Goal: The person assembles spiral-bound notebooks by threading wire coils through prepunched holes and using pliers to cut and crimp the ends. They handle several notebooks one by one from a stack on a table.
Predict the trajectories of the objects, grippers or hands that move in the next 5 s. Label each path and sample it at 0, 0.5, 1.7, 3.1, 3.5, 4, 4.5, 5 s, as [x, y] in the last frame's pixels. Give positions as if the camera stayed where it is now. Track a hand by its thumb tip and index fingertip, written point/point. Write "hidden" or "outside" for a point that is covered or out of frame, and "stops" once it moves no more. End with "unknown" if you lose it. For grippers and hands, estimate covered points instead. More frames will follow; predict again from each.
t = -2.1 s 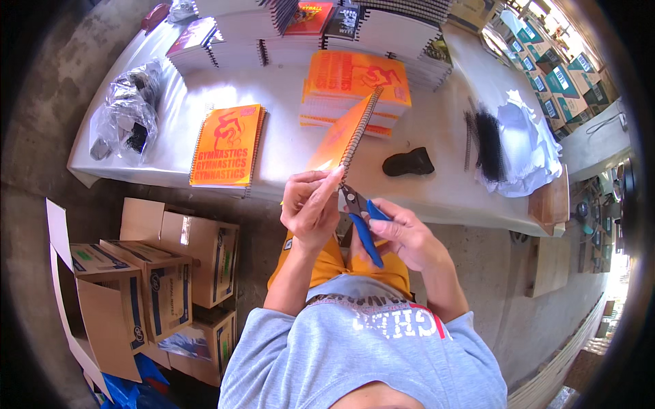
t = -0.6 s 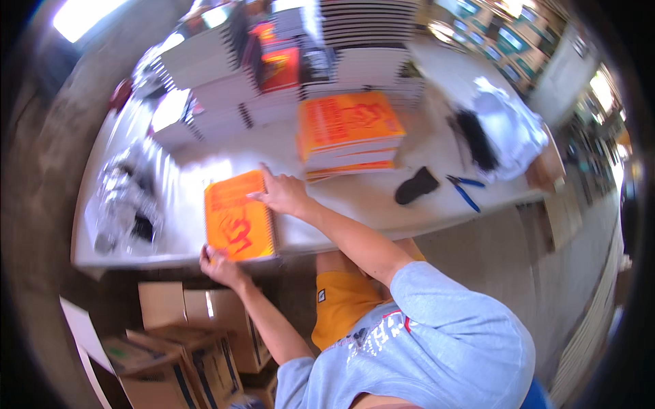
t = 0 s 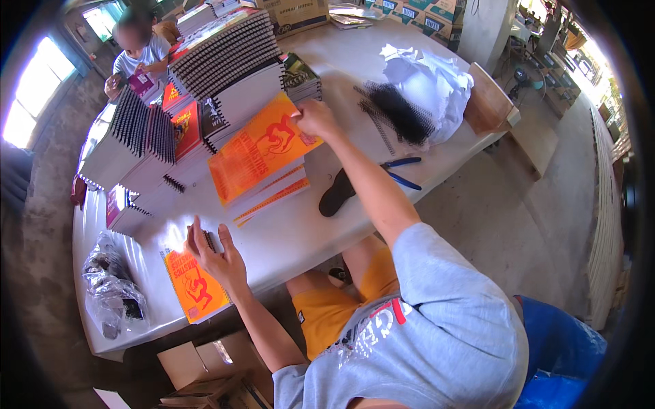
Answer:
black rubber pad: [336, 194] [336, 194] [336, 194] [336, 194] [333, 194] [377, 201] [325, 208] [307, 200]
orange gymnastics notebook: [264, 147] [301, 216] [283, 243] [283, 240] [278, 242] [275, 249] [268, 248] [293, 242]
black spiral coil: hidden hidden [349, 160] [354, 204] [374, 229] [368, 230] [362, 224] [331, 219]
left hand: [218, 229]/[193, 221] [288, 242]/[261, 237] [319, 223]/[304, 217] [323, 222]/[304, 214] [323, 233]/[306, 227] [332, 236]/[307, 240] [331, 234]/[288, 222] [303, 240]/[267, 246]
right hand: [288, 126]/[299, 122] [334, 214]/[335, 194] [355, 167]/[339, 159] [346, 202]/[336, 199] [348, 192]/[328, 186] [347, 204]/[333, 200] [330, 213]/[318, 212] [311, 200]/[306, 201]

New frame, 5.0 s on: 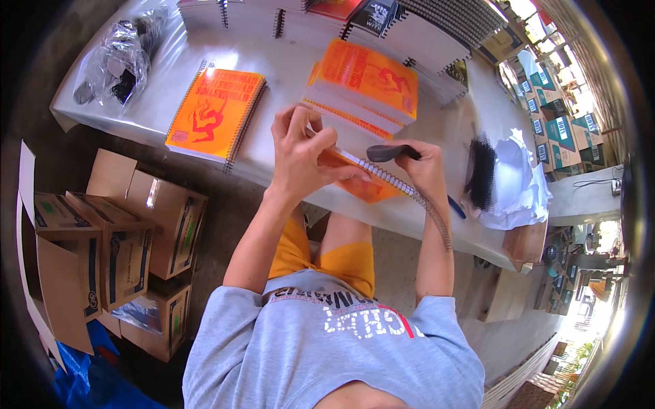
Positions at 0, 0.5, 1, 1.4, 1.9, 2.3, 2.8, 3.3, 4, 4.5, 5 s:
blue-handled pliers: [455, 207] [455, 207] [455, 207] [455, 207] [455, 207] [448, 205] [393, 230] [353, 241] [427, 195] stops
black rubber pad: [393, 153] [421, 160] [403, 169] [386, 134] [424, 130] stops
orange gymnastics notebook: [350, 169] [374, 185] [376, 190] [383, 191] [365, 174] [369, 151] [352, 159] [334, 145] [228, 153] [217, 112] [216, 108]
black spiral coil: [403, 188] [398, 189] [388, 189] [387, 182] [369, 151] [369, 140] [360, 143] [359, 137] [234, 124] [255, 126] [246, 120]
left hand: [361, 177]/[330, 149] [379, 188]/[351, 155] [370, 183]/[336, 134] [367, 176]/[326, 120] [330, 129]/[323, 131] [338, 154]/[335, 134] [320, 171]/[328, 158] [313, 178]/[329, 161] [167, 169]/[161, 161] [172, 137]/[164, 131] [159, 137]/[150, 128]
right hand: [394, 157]/[389, 153] [409, 162]/[402, 154] [386, 157]/[375, 144] [372, 147]/[366, 129] [441, 178]/[459, 159] [435, 206]/[442, 193] [356, 217]/[366, 189] [368, 219]/[346, 205] [293, 153]/[329, 69] [253, 80]/[257, 65] [303, 64]/[318, 40]

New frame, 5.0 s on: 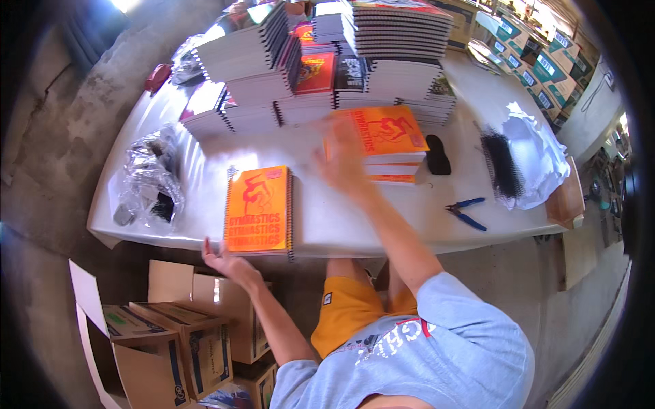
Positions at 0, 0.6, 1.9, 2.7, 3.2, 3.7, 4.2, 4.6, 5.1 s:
black rubber pad: [437, 154] [437, 154] [437, 154] [437, 154] [437, 154] [437, 154] [477, 165] [470, 220] [474, 212]
orange gymnastics notebook: [381, 130] [427, 128] [399, 213] [389, 218] [388, 215] [384, 214] [384, 223] [383, 216] [377, 211]
black spiral coil: hidden hidden [482, 139] [469, 204] [469, 216] [476, 240] [475, 242] [475, 242] [470, 234]
left hand: [221, 241]/[210, 235] [440, 305]/[431, 261] [423, 206]/[419, 202] [438, 219]/[430, 207] [436, 218]/[427, 206] [430, 231]/[424, 217] [444, 233]/[423, 220] [447, 231]/[420, 222] [437, 226]/[413, 197]
right hand: [324, 143]/[327, 118] [450, 136]/[454, 135] [487, 150]/[485, 139] [461, 207]/[457, 200] [459, 217]/[456, 212] [466, 165]/[449, 161] [480, 179]/[474, 165] [476, 213]/[452, 212] [455, 214]/[445, 213]

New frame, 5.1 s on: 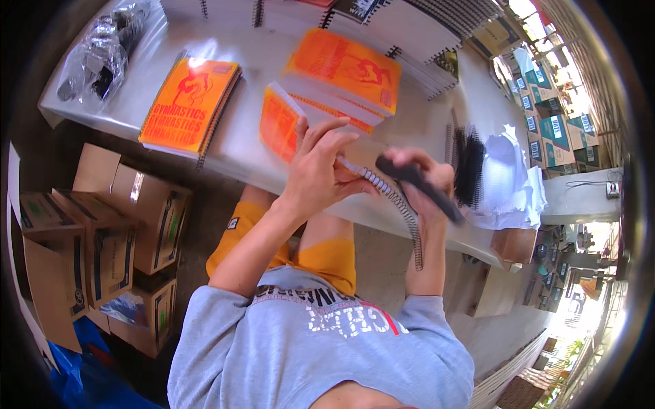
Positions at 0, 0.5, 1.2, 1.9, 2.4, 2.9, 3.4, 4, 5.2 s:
blue-handled pliers: [423, 190] [423, 190] [423, 190] [423, 190] [423, 190] [410, 181] [344, 186] [351, 185] [436, 202]
black rubber pad: [420, 186] [395, 168] [347, 162] [319, 116] [308, 110] [375, 63] stops
orange gymnastics notebook: [305, 141] [328, 161] [318, 161] [337, 161] [340, 173] [307, 110] [324, 122] [305, 130] [200, 98]
black spiral coil: [405, 209] [392, 185] [382, 192] [358, 155] [347, 163] [304, 93] [328, 110] [314, 110] [246, 106]
left hand: [369, 184]/[351, 138] [338, 160]/[308, 129] [335, 155]/[297, 117] [334, 152]/[287, 94] [331, 153]/[289, 100] [265, 114]/[259, 105] [299, 146]/[293, 120] [273, 136]/[260, 114] [136, 112]/[118, 107]
right hand: [395, 179]/[384, 171] [382, 167]/[374, 147] [366, 140]/[346, 121] [352, 128]/[331, 103] [339, 112]/[315, 89] [412, 182]/[420, 159] [337, 197]/[343, 162] [349, 193]/[351, 168] [230, 65]/[249, 49]

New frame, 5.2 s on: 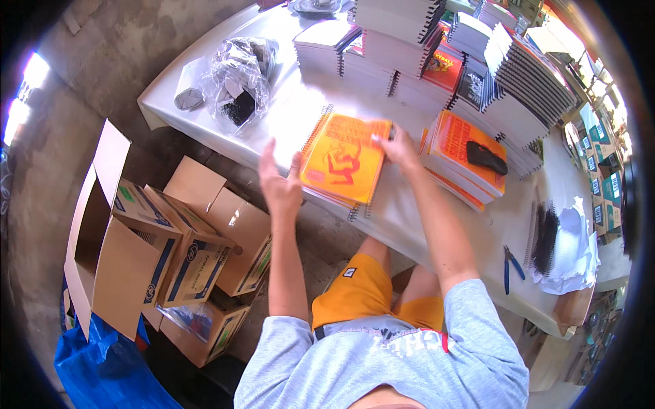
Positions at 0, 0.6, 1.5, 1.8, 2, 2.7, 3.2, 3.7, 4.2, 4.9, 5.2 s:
black rubber pad: [486, 157] [486, 157] [486, 157] [486, 157] [486, 157] [486, 157] [486, 157] [486, 157] [486, 157] [486, 157] [478, 133]
orange gymnastics notebook: [472, 151] [472, 151] [503, 139] [446, 217] [436, 218] [442, 222] [439, 221] [441, 219] [443, 216] [439, 216] [438, 219]
black spiral coil: [379, 172] [370, 173] [358, 175] stops
black spiral coil: hidden hidden hidden hidden hidden [515, 228] [513, 248] [511, 246] [511, 255] [512, 271] [499, 278]
left hand: [292, 155]/[267, 143] [388, 142]/[369, 122] [445, 161]/[422, 119] [419, 224]/[414, 190] [426, 226]/[403, 187] [477, 238]/[490, 224] [487, 245]/[481, 229] [489, 246]/[485, 224] [489, 247]/[480, 233] [477, 247]/[470, 229] [471, 248]/[475, 225]
right hand: [369, 133]/[382, 120] [520, 145]/[523, 145] [539, 163]/[545, 157] [468, 239]/[482, 225] [456, 244]/[474, 226] [519, 210]/[527, 198] [508, 249]/[506, 238] [507, 245]/[504, 236] [508, 253]/[505, 244] [517, 179]/[513, 165] [479, 151]/[487, 136]

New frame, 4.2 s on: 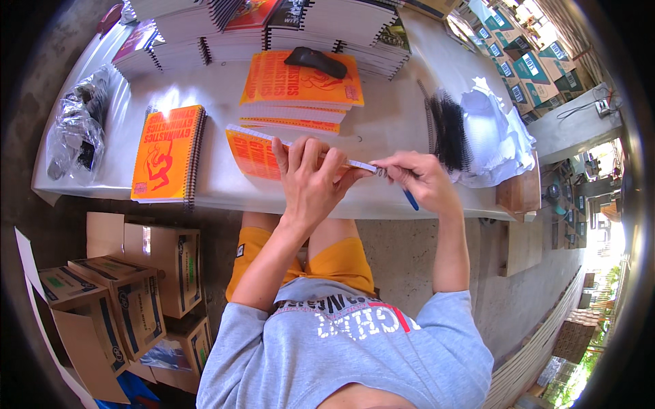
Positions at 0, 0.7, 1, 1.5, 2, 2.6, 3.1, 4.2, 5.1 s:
black rubber pad: [315, 61] [315, 61] [318, 52] [386, 191] [361, 206] [369, 153] [382, 117] [412, 133] [334, 138]
orange gymnastics notebook: [294, 158] [286, 161] [288, 165] [281, 162] [270, 161] [290, 175] [298, 168] [317, 166] [322, 163]
black spiral coil: [392, 174] [403, 192] [390, 205] [385, 199] [403, 224] [380, 180] [380, 173] [379, 185] [374, 175]
left hand: [363, 173]/[340, 162] [343, 179]/[319, 163] [339, 182]/[326, 156] [351, 180]/[316, 168] [344, 182]/[311, 151] [326, 171]/[281, 145] [324, 167]/[282, 149] [332, 173]/[304, 148] [331, 165]/[303, 141]
right hand: [389, 172]/[376, 163] [369, 81]/[360, 68] [329, 70]/[336, 50] [409, 184]/[365, 171] [385, 174]/[358, 167] [365, 153]/[348, 141] [389, 135]/[392, 96] [414, 153]/[414, 122] [356, 149]/[346, 140]

